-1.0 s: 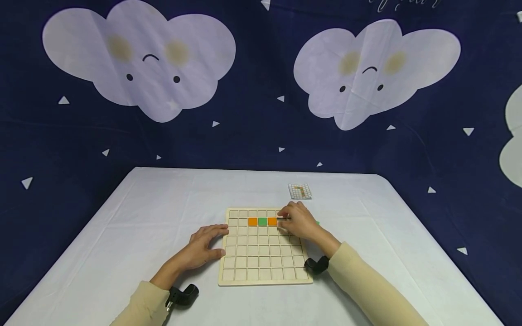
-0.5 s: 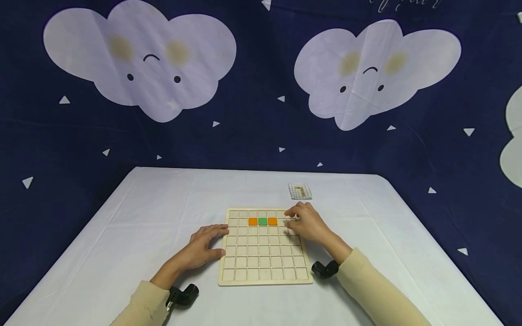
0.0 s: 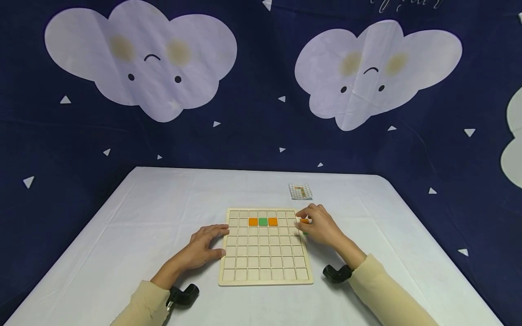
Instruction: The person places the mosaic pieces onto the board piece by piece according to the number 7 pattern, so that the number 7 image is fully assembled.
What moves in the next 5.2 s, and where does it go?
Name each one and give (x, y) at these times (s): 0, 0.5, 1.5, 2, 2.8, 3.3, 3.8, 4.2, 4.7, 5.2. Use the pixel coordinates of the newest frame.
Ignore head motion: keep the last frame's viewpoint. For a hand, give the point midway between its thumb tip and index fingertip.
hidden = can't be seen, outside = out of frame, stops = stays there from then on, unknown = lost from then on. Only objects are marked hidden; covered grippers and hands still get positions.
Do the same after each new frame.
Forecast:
right hand: (297, 221) (305, 225) (322, 223) (323, 224) (321, 221) stops

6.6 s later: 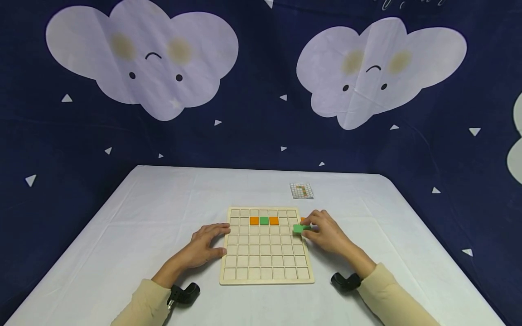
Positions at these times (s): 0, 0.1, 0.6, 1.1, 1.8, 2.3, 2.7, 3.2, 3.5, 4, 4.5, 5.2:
green square mosaic tile: (299, 229) (297, 228) (289, 228) (282, 227) (276, 227) stops
right hand: (302, 230) (301, 229) (293, 228) (287, 227) (280, 228) (279, 229) (278, 229) (278, 229) (279, 228) (286, 227) (296, 226) (307, 228)

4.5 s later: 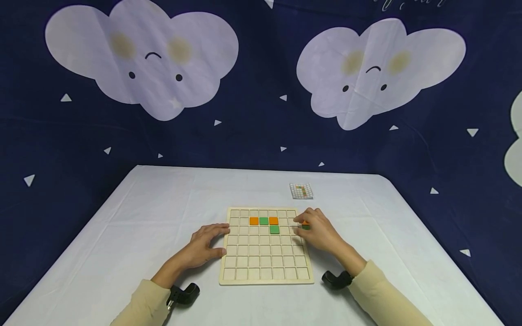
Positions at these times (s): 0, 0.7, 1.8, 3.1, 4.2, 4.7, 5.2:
orange square mosaic tile: hidden hidden (316, 234) (318, 235) (318, 234) (315, 232) (306, 232)
right hand: (295, 227) (307, 228) (317, 234) (321, 236) (321, 235) (318, 233) (310, 234)

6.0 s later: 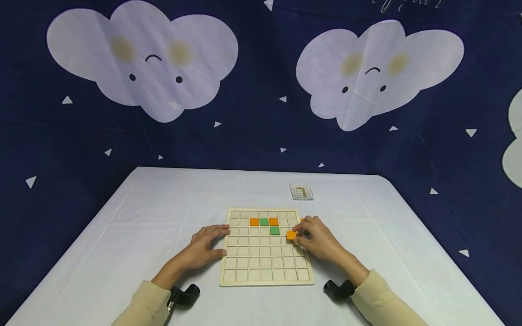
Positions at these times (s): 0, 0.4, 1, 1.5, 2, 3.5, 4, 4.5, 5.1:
orange square mosaic tile: (291, 235) (285, 237) (279, 238) stops
right hand: (295, 236) (289, 239) (282, 239) (280, 240) (278, 240) (293, 233) (302, 232) (308, 232) (310, 233)

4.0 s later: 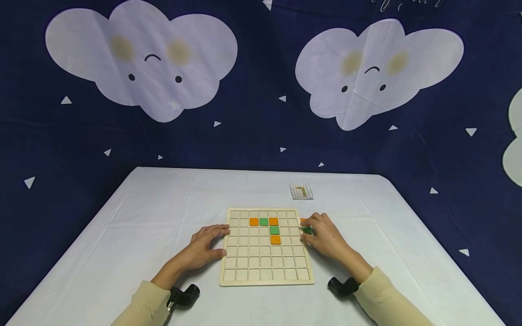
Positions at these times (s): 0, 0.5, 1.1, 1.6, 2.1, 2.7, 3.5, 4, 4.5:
green square mosaic tile: (308, 231) (308, 231) (307, 232) (309, 234) (309, 234) (309, 235) (309, 233) (305, 233) (297, 237)
right hand: (302, 231) (307, 231) (310, 233) (311, 236) (312, 235) (313, 236) (313, 234) (309, 234) (300, 239)

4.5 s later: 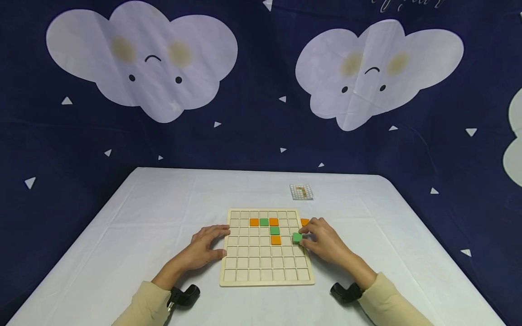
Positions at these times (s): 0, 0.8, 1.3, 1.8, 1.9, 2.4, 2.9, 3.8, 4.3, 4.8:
green square mosaic tile: (297, 237) (284, 247) (280, 249) stops
right hand: (301, 239) (288, 248) (284, 250) (280, 251) (280, 251) (279, 252) (282, 246) (301, 228) (305, 224) (307, 224)

